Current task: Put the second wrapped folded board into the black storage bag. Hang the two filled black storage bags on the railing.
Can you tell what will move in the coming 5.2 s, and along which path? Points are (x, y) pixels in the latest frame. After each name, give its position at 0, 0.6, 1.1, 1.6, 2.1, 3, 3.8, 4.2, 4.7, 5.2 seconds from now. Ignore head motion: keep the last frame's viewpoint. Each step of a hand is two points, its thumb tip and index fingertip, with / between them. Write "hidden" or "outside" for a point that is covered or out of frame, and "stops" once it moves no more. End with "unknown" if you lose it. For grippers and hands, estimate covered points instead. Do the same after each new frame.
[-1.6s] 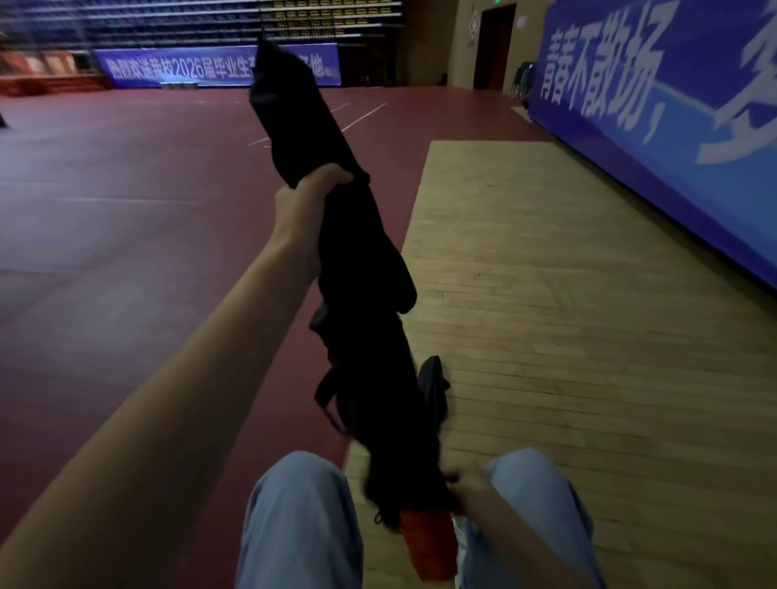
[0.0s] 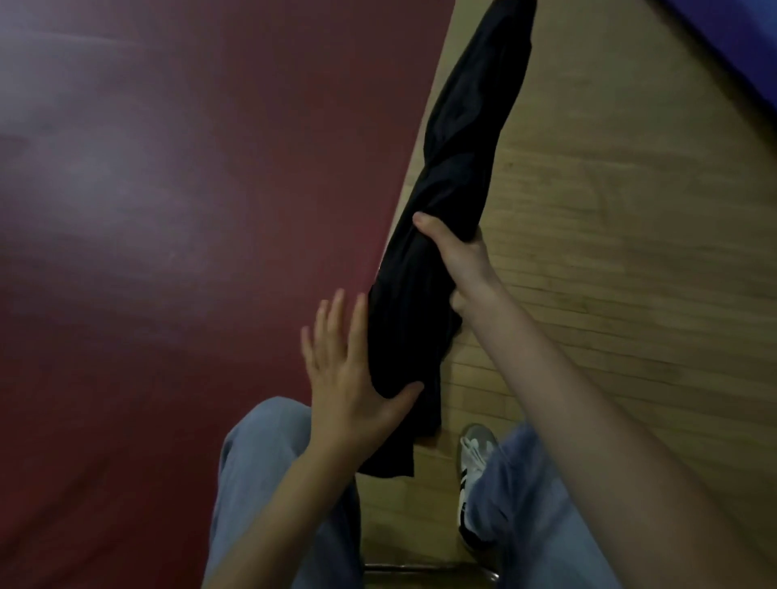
black storage bag with open mouth: (439, 237) (395, 274) (372, 298) (371, 301) (350, 309) (360, 341) (388, 261) outside outside outside
black drawstring storage bag with strap: (434, 312) (434, 312) (434, 312) (434, 312) (434, 312) (421, 330) (456, 242) outside outside hidden
red-wrapped yellow folded board: hidden hidden (404, 369) (394, 385) (366, 399) hidden hidden outside outside outside
left hand: (424, 374)/(361, 284) (404, 342)/(403, 331) (400, 318)/(407, 324) (403, 322)/(403, 333) (381, 358)/(375, 357) (380, 405)/(374, 395) (414, 308)/(406, 309) outside outside outside
right hand: (411, 214)/(440, 215) (402, 234)/(395, 255) unknown

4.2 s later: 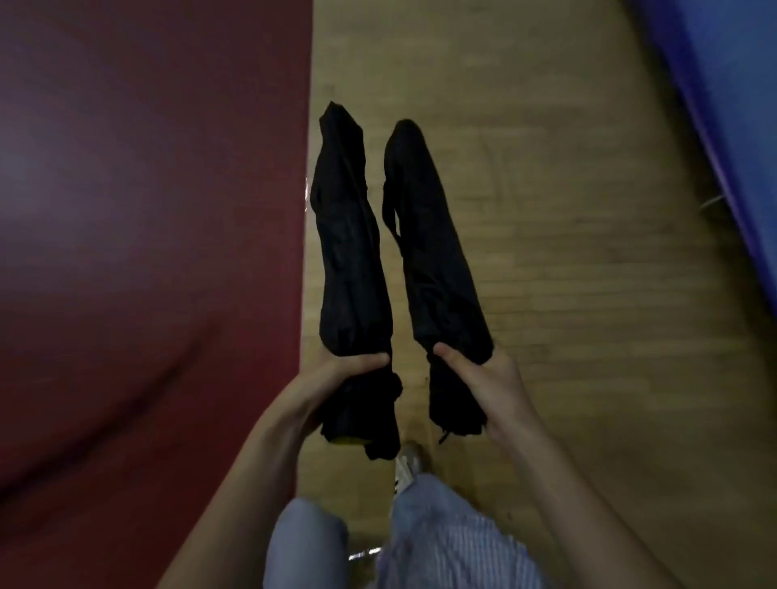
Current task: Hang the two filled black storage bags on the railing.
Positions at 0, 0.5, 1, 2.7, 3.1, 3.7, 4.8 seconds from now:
black storage bag with open mouth: (353, 279) outside outside hidden hidden hidden hidden
red-wrapped yellow folded board: (348, 441) (519, 210) outside hidden hidden hidden hidden
left hand: (393, 357)/(382, 337) (656, 120)/(645, 81) outside unknown
right hand: (431, 341)/(451, 325) (716, 87)/(698, 107) outside unknown

